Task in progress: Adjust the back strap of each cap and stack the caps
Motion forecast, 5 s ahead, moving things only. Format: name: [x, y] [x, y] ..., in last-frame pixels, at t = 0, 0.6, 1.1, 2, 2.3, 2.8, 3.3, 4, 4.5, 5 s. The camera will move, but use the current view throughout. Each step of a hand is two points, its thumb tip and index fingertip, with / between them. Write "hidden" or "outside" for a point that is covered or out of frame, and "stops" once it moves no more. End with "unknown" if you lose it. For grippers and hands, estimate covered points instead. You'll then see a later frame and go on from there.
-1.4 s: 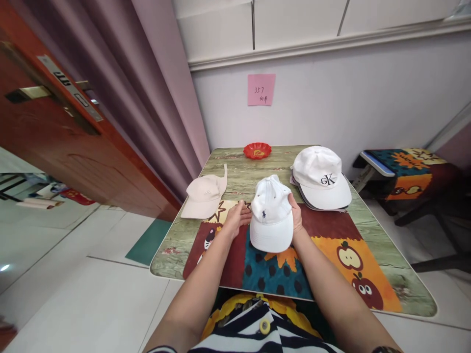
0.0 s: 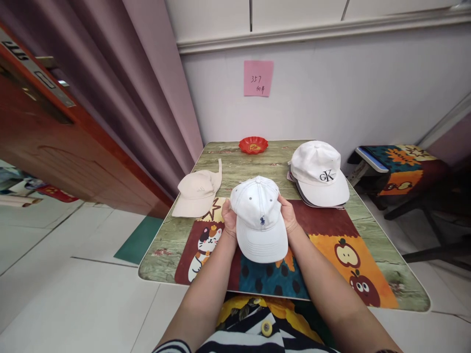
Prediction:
white cap with small navy logo: [259, 217] [260, 209] [265, 192] [258, 195] [259, 196] [256, 201] [257, 219] [256, 224] stops
left hand: [227, 197]/[243, 191] [235, 194]/[239, 196] [244, 173]/[243, 171] [227, 191]/[232, 187] [236, 195]/[239, 189] [247, 205]/[248, 198] [245, 210]/[246, 207] [255, 218]/[255, 212] [258, 218]/[259, 214] [248, 213]/[247, 207]
right hand: [274, 194]/[262, 191] [282, 189]/[271, 185] [289, 189]/[289, 177] [289, 192]/[283, 186] [299, 186]/[292, 183] [266, 197]/[270, 197] [273, 209]/[273, 214] [259, 215]/[258, 217] [259, 213]/[260, 214] [278, 207]/[273, 210]

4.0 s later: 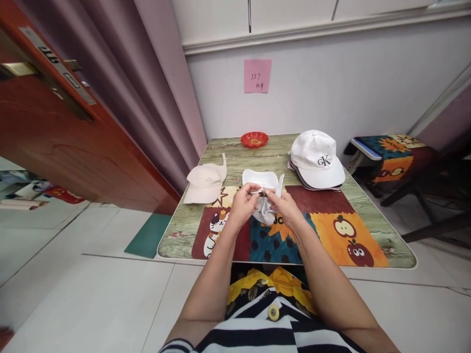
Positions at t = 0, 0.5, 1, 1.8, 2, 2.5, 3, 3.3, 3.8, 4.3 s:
left hand: [260, 195]/[260, 191] [263, 196]/[264, 192] [255, 191]/[253, 187] [258, 197]/[256, 190] [259, 197]/[256, 190] [257, 197]/[255, 190] [257, 199]/[258, 192] [258, 199]/[257, 192] [258, 193]/[253, 193] [254, 193]/[251, 193]
right hand: [265, 191]/[263, 195] [264, 190]/[265, 193] [281, 184]/[276, 188] [265, 193]/[264, 200] [264, 194]/[265, 202] [264, 196]/[265, 203] [263, 196]/[262, 198] stops

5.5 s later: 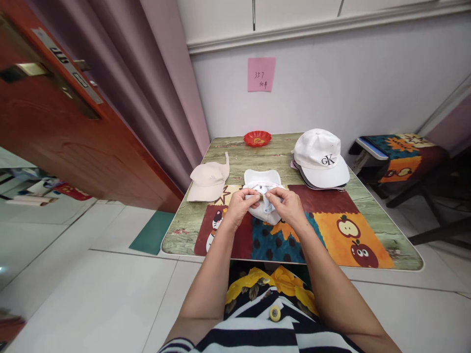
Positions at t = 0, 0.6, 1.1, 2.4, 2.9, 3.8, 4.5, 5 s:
white cap with small navy logo: [263, 197] [263, 196] [264, 198] [265, 197] [265, 197] [265, 198] [271, 192] [271, 211]
left hand: [262, 196]/[258, 197] [257, 193]/[254, 195] [259, 196]/[256, 197] [260, 200]/[260, 201] [259, 199]/[259, 202] [234, 191]/[237, 188] [240, 182]/[241, 172] [235, 184]/[255, 180]
right hand: [269, 194]/[267, 198] [274, 193]/[274, 199] [270, 194]/[269, 199] [269, 196]/[269, 202] [269, 196]/[269, 202] [295, 193]/[285, 187] [300, 190]/[295, 188] [302, 187]/[296, 179]

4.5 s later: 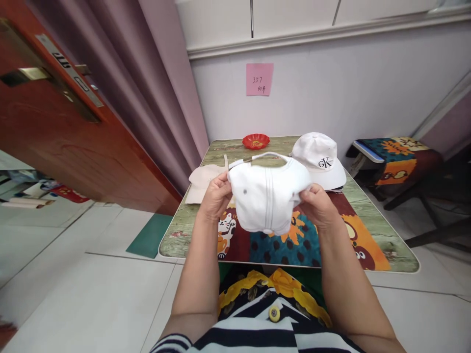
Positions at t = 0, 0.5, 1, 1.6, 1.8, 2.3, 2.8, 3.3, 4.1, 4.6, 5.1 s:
white cap with small navy logo: [268, 194] [269, 214] [255, 197] [314, 136] [318, 137] [318, 157] stops
beige cap: [205, 183] [205, 183] [205, 183] [205, 183] [205, 183] [205, 183] [205, 183] [205, 183] [206, 184] [224, 178] [268, 187]
left hand: [238, 184]/[239, 175] [234, 187]/[253, 183] [229, 179]/[245, 172] [264, 198]/[264, 199] [266, 200]/[266, 201] [267, 202]/[267, 202] [266, 202]/[267, 202] [267, 204]/[268, 204] [202, 200]/[202, 199] [228, 195]/[224, 192] [258, 202]/[258, 196]
right hand: [297, 193]/[292, 191] [299, 189]/[293, 181] [282, 198]/[272, 197] [333, 154]/[334, 144] [334, 160]/[335, 155] [338, 181]/[343, 180] [312, 167]/[338, 159] [295, 174]/[311, 160] [267, 187]/[265, 187] [266, 185]/[264, 186] [286, 177]/[276, 176]

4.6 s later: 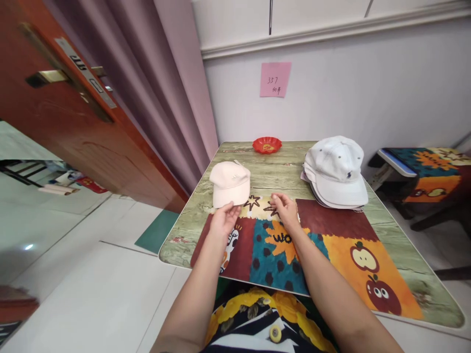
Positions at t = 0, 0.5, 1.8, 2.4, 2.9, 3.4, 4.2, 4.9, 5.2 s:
beige cap: [230, 184] [277, 198] [270, 201] [266, 202] [270, 208] [272, 216] stops
left hand: [233, 204]/[229, 199] [264, 217]/[265, 208] [247, 204]/[249, 201] [261, 212]/[263, 201] [258, 209]/[257, 203] [261, 210]/[265, 194] [260, 213]/[263, 204] [268, 216]/[263, 212] [263, 210]/[258, 209]
right hand: [275, 196]/[272, 196] [297, 190]/[286, 188] [306, 191]/[297, 189] [261, 216]/[262, 209] [274, 225]/[277, 221] [280, 221]/[282, 215] [284, 210]/[282, 209] [272, 218]/[273, 220] [282, 214]/[283, 215]

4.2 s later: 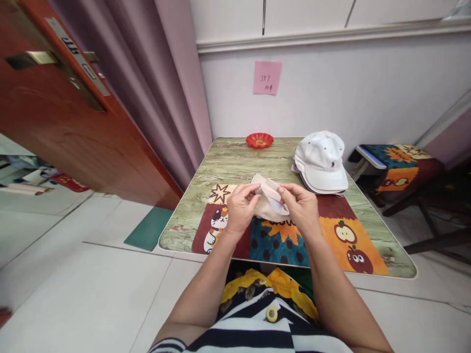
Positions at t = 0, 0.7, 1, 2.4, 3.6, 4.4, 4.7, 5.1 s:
left hand: [258, 195]/[260, 186] [265, 195]/[260, 194] [261, 190]/[256, 192] [265, 191]/[262, 192] [269, 194]/[266, 192] [270, 200]/[266, 197] [267, 197]/[262, 197] [265, 196]/[262, 197]
right hand: [279, 189]/[277, 190] [269, 198]/[269, 200] [277, 193]/[278, 196] [274, 194]/[272, 194] [276, 198]/[274, 198] [278, 199]/[276, 201] stops

